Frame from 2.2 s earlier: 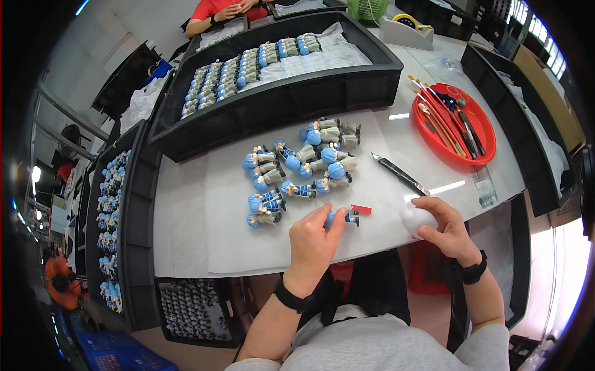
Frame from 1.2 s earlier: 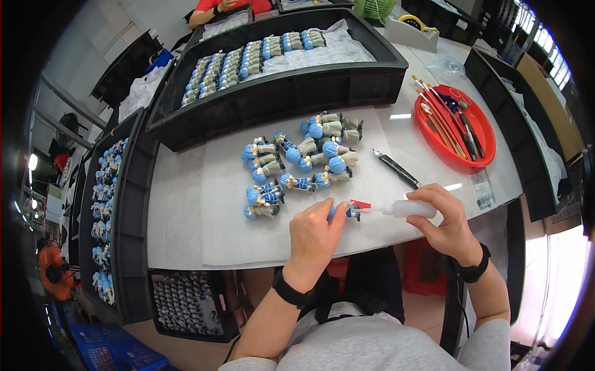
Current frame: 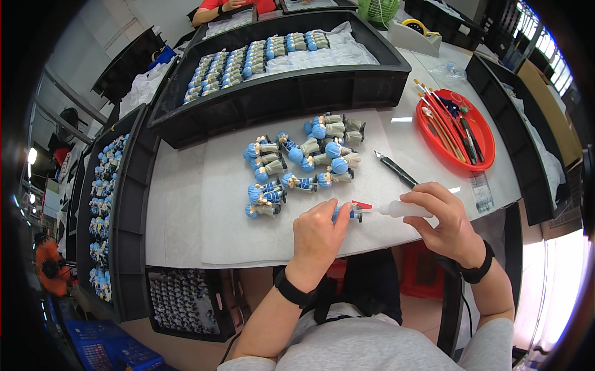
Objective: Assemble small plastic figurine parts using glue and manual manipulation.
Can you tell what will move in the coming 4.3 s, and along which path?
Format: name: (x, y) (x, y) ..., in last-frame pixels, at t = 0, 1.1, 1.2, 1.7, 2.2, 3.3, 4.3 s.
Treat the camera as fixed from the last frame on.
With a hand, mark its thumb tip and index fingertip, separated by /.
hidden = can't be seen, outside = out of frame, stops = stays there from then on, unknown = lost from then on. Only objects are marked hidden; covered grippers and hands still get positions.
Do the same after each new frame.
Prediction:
translucent white glue bottle: (405, 210) (405, 208) (405, 208) (420, 206) (484, 176) (486, 133) (487, 134)
blue-haired plastic figurine: (346, 213) (346, 213) (346, 213) (345, 213) (348, 212) (344, 226) (349, 234)
left hand: (349, 207)/(336, 208) (348, 208)/(336, 205) (348, 208)/(337, 205) (347, 207)/(336, 206) (347, 220)/(337, 195) (348, 233)/(342, 218) (337, 238)/(345, 224)
right hand: (412, 220)/(409, 199) (411, 219)/(408, 199) (411, 218)/(408, 199) (420, 215)/(422, 196) (489, 180)/(484, 161) (486, 148)/(492, 136) (348, 249)/(348, 220)

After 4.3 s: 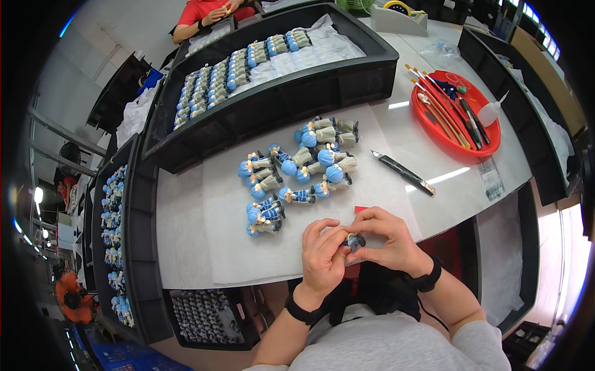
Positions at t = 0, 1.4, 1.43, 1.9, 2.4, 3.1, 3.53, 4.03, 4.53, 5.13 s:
blue-haired plastic figurine: (352, 242) (357, 247) (357, 247) (358, 247) (358, 247) (343, 238) (488, 225) hidden hidden hidden
left hand: (342, 246)/(347, 233) (350, 249)/(350, 239) (350, 248)/(350, 239) (349, 250)/(350, 241) (349, 250)/(351, 241) (345, 247)/(347, 242) (340, 245)/(339, 232) (330, 243)/(330, 228) (346, 247)/(346, 234) (256, 231)/(242, 217)
right hand: (353, 258)/(350, 229) (354, 261)/(361, 239) (354, 261)/(361, 239) (354, 262)/(361, 241) (355, 261)/(361, 240) (354, 240)/(347, 231) (492, 233)/(491, 216) (463, 199)/(466, 200) (464, 205)/(463, 197) (439, 256)/(437, 241)

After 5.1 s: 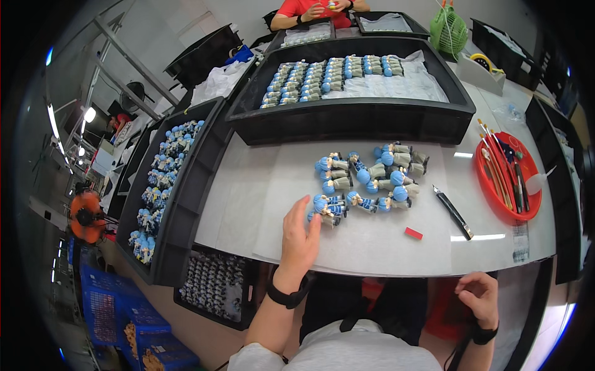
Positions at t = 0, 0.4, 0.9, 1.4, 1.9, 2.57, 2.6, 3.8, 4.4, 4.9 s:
blue-haired plastic figurine: (329, 209) (340, 220) (378, 238) (381, 239) (383, 237) (384, 242) (383, 241) (529, 283) hidden hidden
left hand: (317, 219)/(310, 202) (337, 227)/(332, 214) (368, 228)/(375, 216) (371, 232)/(375, 217) (373, 239)/(376, 219) (376, 239)/(380, 223) (376, 240)/(379, 222) (357, 237)/(361, 224) (353, 240)/(356, 227) (360, 242)/(366, 233)
right hand: (460, 295)/(463, 281) (374, 265)/(376, 242) (378, 261)/(387, 235) (385, 259)/(395, 232) (385, 258)/(402, 226) (388, 261)/(402, 228) (388, 261)/(401, 228) (524, 287)/(527, 287) (489, 267)/(490, 272) (509, 277)/(514, 270)

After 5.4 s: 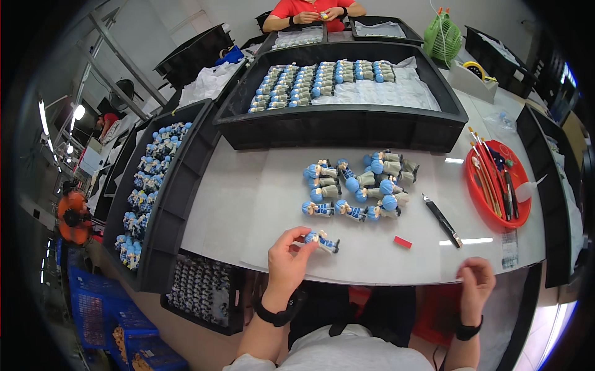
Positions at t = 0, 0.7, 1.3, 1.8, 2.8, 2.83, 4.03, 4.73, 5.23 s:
blue-haired plastic figurine: (321, 241) (368, 242) (367, 246) (371, 242) (362, 243) (362, 243) hidden hidden hidden
blue-haired plastic figurine: (318, 209) (318, 209) (318, 209) (318, 209) (318, 209) (318, 209) (318, 209) (318, 209) (319, 229)
left hand: (314, 244)/(309, 230) (349, 232)/(354, 220) (358, 242)/(363, 228) (359, 244)/(361, 224) (367, 261)/(355, 224) (368, 262)/(356, 225) (344, 252)/(345, 234) (334, 235)/(334, 216) (313, 238)/(313, 222)
right hand: (464, 270)/(468, 262) (388, 247)/(380, 231) (371, 266)/(383, 232) (377, 262)/(391, 229) (376, 257)/(378, 233) (376, 256)/(378, 234) (486, 266)/(487, 267) (517, 281)/(522, 276) (463, 270)/(468, 259)

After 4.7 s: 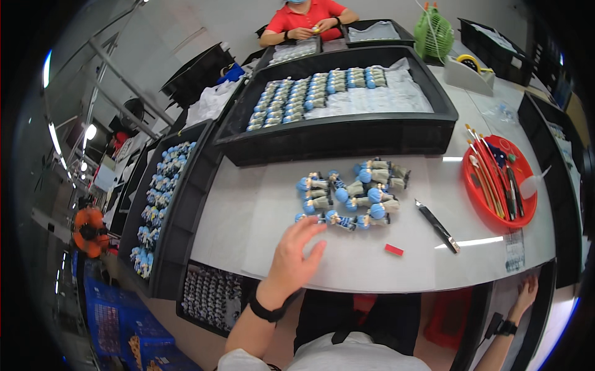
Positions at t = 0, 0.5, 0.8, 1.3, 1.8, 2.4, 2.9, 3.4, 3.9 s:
blue-haired plastic figurine: (310, 219) (310, 239) (340, 257) (347, 255) (349, 255) (349, 255) (355, 257) (349, 255) (362, 263)
left hand: (323, 244)/(322, 227) (305, 248)/(305, 233) (327, 254)/(334, 238) (335, 246)/(341, 234) (338, 250)/(343, 236) (339, 253)/(342, 236) (345, 255)/(354, 244) (352, 270)/(343, 240) (350, 273)/(339, 240)
right hand: (527, 280)/(533, 274) (459, 276)/(463, 264) (365, 259)/(360, 248) (361, 264)/(358, 249) (354, 277)/(361, 246) (357, 276)/(368, 245) (364, 270)/(374, 242) (364, 269)/(368, 247) (376, 272)/(377, 255)

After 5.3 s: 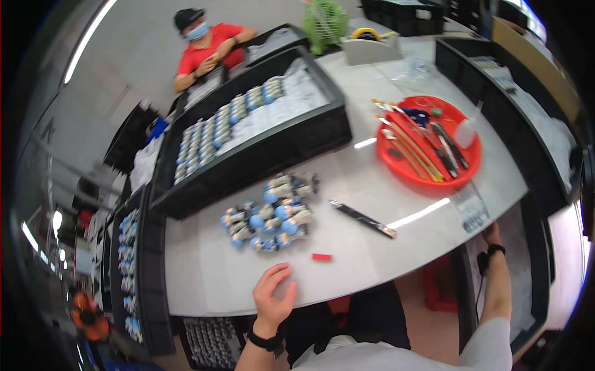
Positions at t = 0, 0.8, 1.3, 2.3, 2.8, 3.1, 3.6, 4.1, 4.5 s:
blue-haired plastic figurine: (264, 244) (273, 253) (276, 284) (282, 271) (281, 269) (281, 270) (278, 271) (278, 274) (280, 276)
left hand: (292, 282)/(288, 270) (270, 268)/(268, 256) (262, 273)/(269, 264) (264, 269)/(272, 255) (273, 274)/(268, 256) (274, 273)/(270, 257) (272, 271)/(269, 256) (275, 274)/(272, 260) (278, 278)/(274, 264)
right hand: (487, 225)/(487, 217) (377, 277)/(376, 270) (293, 288)/(285, 266) (296, 286)/(294, 260) (295, 288)/(295, 255) (295, 282)/(296, 256) (294, 280)/(294, 257) (296, 287)/(277, 271) (310, 281)/(300, 269)

